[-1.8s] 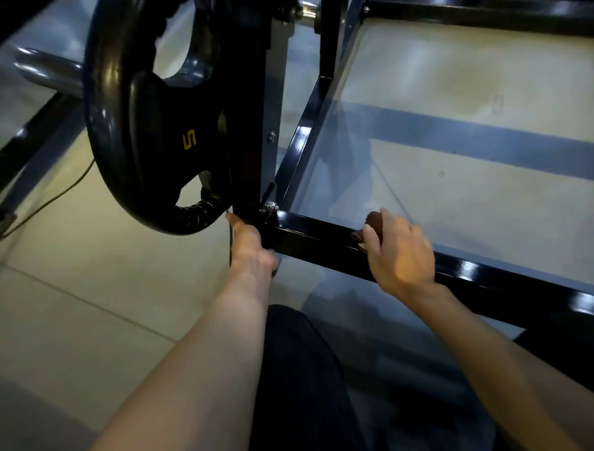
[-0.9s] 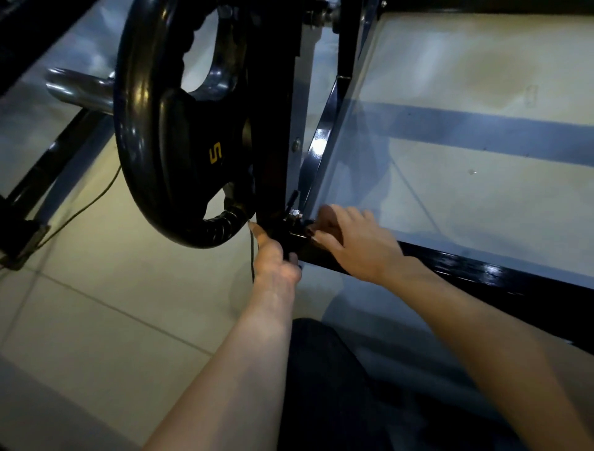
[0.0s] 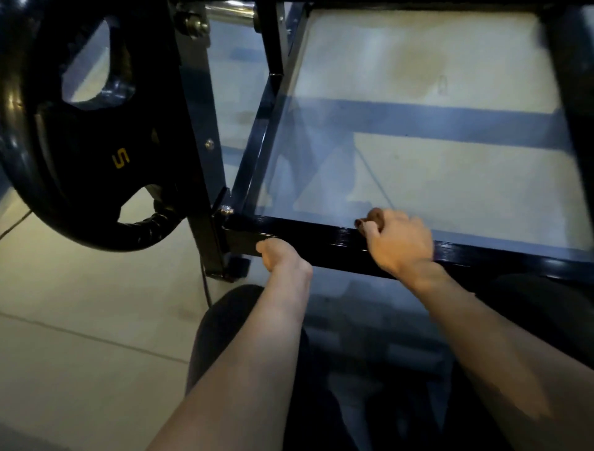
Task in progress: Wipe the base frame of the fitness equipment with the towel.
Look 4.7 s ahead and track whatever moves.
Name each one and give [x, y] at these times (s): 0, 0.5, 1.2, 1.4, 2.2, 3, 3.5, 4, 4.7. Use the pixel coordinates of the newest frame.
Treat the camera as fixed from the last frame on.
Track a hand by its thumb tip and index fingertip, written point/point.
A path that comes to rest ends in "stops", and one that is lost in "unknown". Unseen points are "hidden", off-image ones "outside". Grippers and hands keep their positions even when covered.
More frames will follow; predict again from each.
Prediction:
brown towel: [372, 219] [460, 244] [569, 254] [497, 247] outside outside [584, 192] outside outside
left hand: [262, 241]/[274, 239] [307, 250]/[325, 247] [467, 288]/[446, 235] [470, 277]/[451, 251] [469, 280]/[453, 255] outside [582, 170]/[585, 171] outside outside
right hand: [368, 222]/[373, 221] [470, 264]/[464, 238] [575, 266]/[571, 260] [502, 260]/[503, 239] outside outside outside outside outside

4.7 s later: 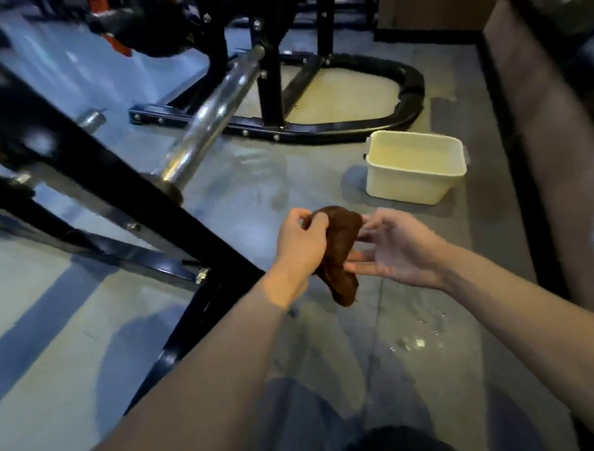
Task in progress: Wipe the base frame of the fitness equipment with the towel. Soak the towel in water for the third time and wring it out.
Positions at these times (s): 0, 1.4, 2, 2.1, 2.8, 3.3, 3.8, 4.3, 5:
brown towel: [339, 249] [414, 154] [419, 157] [422, 153] [412, 159] [408, 172] [422, 139] [406, 157] [416, 145]
left hand: [320, 217]/[319, 223] [394, 138]/[395, 143] [401, 149]/[400, 136] [406, 151]/[411, 127] [395, 148]/[394, 151] [384, 172]/[384, 173] [399, 125]/[401, 129] [388, 157]/[387, 160] [394, 131]/[400, 136]
right hand: [358, 234]/[340, 228] [430, 141]/[428, 151] [423, 141]/[416, 145] [426, 138]/[420, 146] [430, 157]/[427, 155] [431, 177]/[424, 178] [452, 117]/[448, 120] [426, 165]/[420, 165] [444, 124]/[442, 135]

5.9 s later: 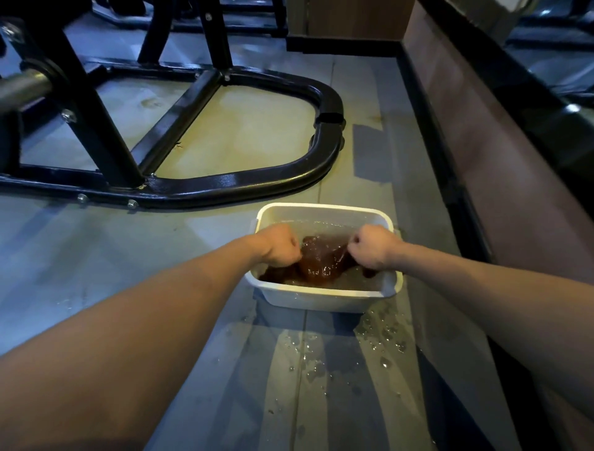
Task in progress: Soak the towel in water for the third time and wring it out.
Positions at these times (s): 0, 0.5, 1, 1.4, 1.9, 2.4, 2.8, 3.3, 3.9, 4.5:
brown towel: [323, 260] [320, 239] [320, 259] [320, 226] [312, 246] [320, 242] [326, 222] [326, 202] [326, 222] [315, 222]
left hand: [294, 253]/[291, 264] [292, 224]/[299, 225] [287, 245]/[293, 252] [281, 211]/[291, 209] [321, 212]/[322, 216] [306, 234]/[314, 221] [315, 190]/[325, 204] [316, 195]/[321, 195] [317, 237]/[317, 215] [300, 225]/[305, 221]
right hand: [355, 244]/[356, 257] [356, 211]/[349, 218] [352, 262]/[350, 265] [358, 196]/[354, 201] [325, 209]/[315, 212] [345, 207]/[342, 208] [330, 186]/[326, 192] [318, 248]/[328, 204] [331, 243]/[329, 199] [334, 212]/[335, 207]

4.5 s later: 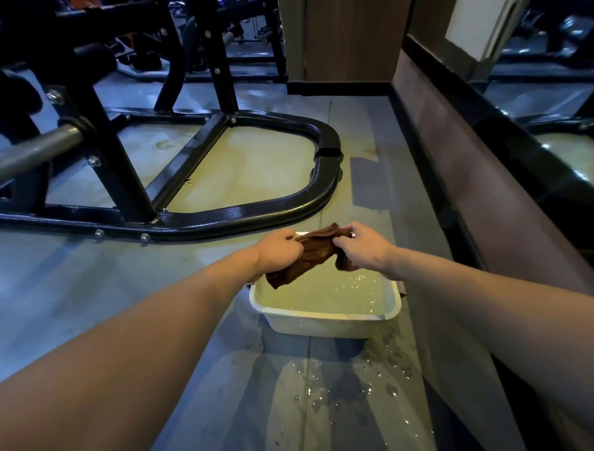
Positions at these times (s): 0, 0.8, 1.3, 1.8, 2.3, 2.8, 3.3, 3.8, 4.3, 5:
brown towel: [315, 249] [333, 255] [324, 247] [331, 247] [333, 239] [336, 252] [331, 244] [327, 236] [301, 229] [340, 243]
left hand: [300, 252]/[305, 249] [324, 267]/[328, 243] [321, 246]/[317, 251] [332, 271]/[324, 262] [332, 247]/[325, 239] [344, 270]/[334, 274] [327, 244]/[332, 233] [320, 249]/[315, 248] [307, 246]/[301, 254] [338, 261]/[333, 256]
right hand: [332, 239]/[333, 234] [327, 277]/[332, 271] [326, 275]/[322, 211] [332, 255]/[345, 259] [327, 261]/[332, 228] [334, 256]/[336, 249] [328, 273]/[337, 269] [331, 255]/[332, 234] [317, 231]/[316, 214] [340, 246]/[347, 245]

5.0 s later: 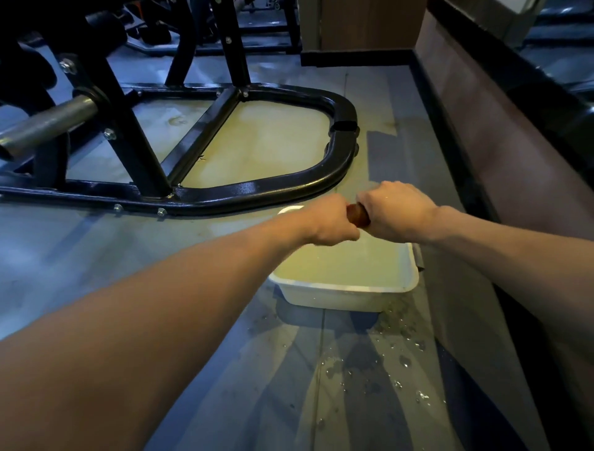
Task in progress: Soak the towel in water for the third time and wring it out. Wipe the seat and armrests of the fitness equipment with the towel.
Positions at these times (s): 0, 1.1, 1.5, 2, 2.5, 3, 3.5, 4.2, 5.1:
brown towel: [357, 215] [350, 222] [356, 158] [559, 83] hidden hidden hidden hidden hidden
left hand: [355, 233]/[350, 228] [327, 226]/[327, 220] [371, 203]/[368, 200] unknown
right hand: [357, 218]/[365, 217] [340, 239]/[359, 225] [349, 145]/[339, 165] [560, 73]/[496, 125] unknown

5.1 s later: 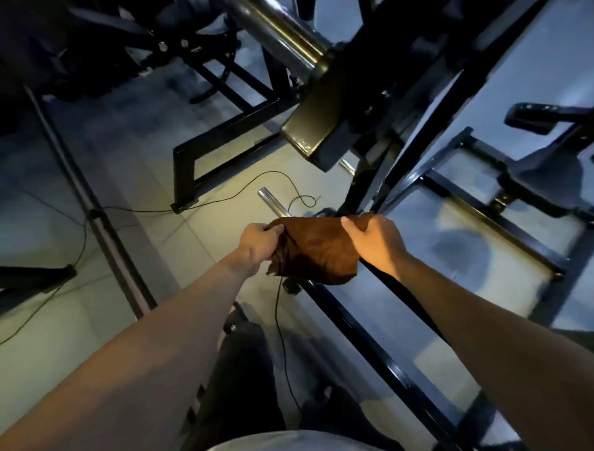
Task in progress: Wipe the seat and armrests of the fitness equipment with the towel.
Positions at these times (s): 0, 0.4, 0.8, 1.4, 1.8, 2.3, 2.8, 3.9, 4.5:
brown towel: [316, 247] [245, 205] [197, 166] [185, 120] [177, 100] [228, 54] [284, 25] [427, 13] [491, 11]
left hand: [281, 226]/[283, 236] [225, 184]/[224, 193] [188, 145]/[195, 157] [177, 116]/[182, 114] [169, 90]/[177, 93] [220, 47]/[218, 50] [283, 12]/[277, 24] [435, 8]/[430, 16] [499, 1]/[500, 4]
right hand: [345, 216]/[356, 243] [258, 177]/[270, 193] [204, 148]/[207, 155] [195, 122]/[199, 115] [188, 97]/[186, 90] [242, 52]/[240, 50] [299, 12]/[299, 16] [440, 7]/[438, 4] [494, 12]/[489, 18]

